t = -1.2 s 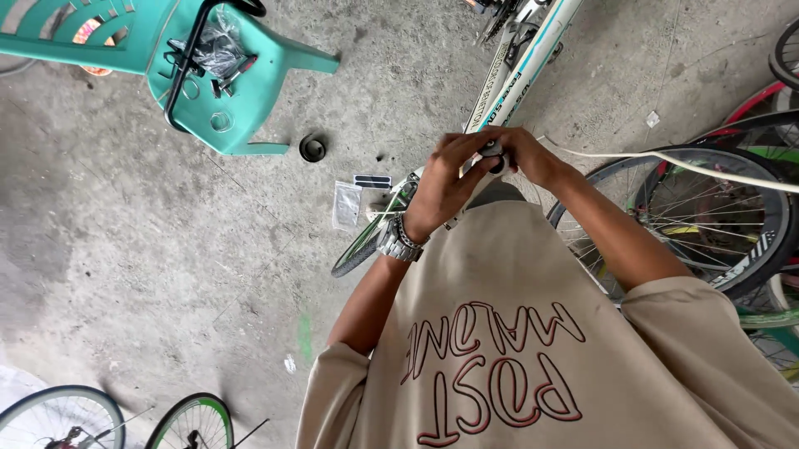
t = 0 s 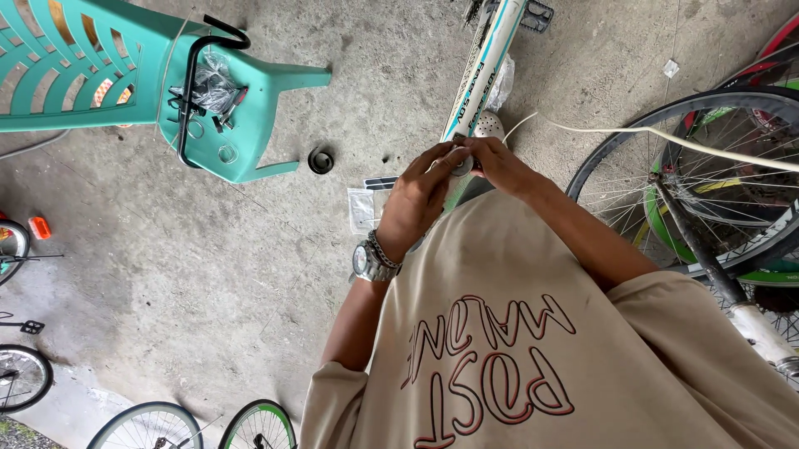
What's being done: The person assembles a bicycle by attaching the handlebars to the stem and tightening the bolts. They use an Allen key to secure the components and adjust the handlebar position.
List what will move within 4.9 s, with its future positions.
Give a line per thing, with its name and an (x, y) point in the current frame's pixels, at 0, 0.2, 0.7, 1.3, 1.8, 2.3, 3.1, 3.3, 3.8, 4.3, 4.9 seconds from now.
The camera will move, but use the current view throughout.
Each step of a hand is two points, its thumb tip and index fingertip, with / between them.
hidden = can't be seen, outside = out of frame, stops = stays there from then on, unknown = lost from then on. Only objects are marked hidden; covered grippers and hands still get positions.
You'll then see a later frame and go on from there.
left hand: (454, 172)/(473, 147) (459, 179)/(476, 152) (468, 173)/(471, 153) (466, 175)/(458, 142) (472, 180)/(453, 138) (467, 177)/(457, 147) (461, 180)/(452, 144) (458, 179)/(451, 142) (461, 178)/(448, 140) (462, 180)/(457, 150) (462, 182)/(448, 154)
right hand: (462, 133)/(469, 171) (464, 139)/(465, 172) (461, 138)/(463, 173) (471, 166)/(462, 161) (467, 158)/(461, 150) (463, 163)/(457, 153) (468, 162)/(458, 156) (457, 158)/(465, 155) (464, 163)/(459, 157) (477, 156)/(473, 153) (476, 153)/(471, 151)

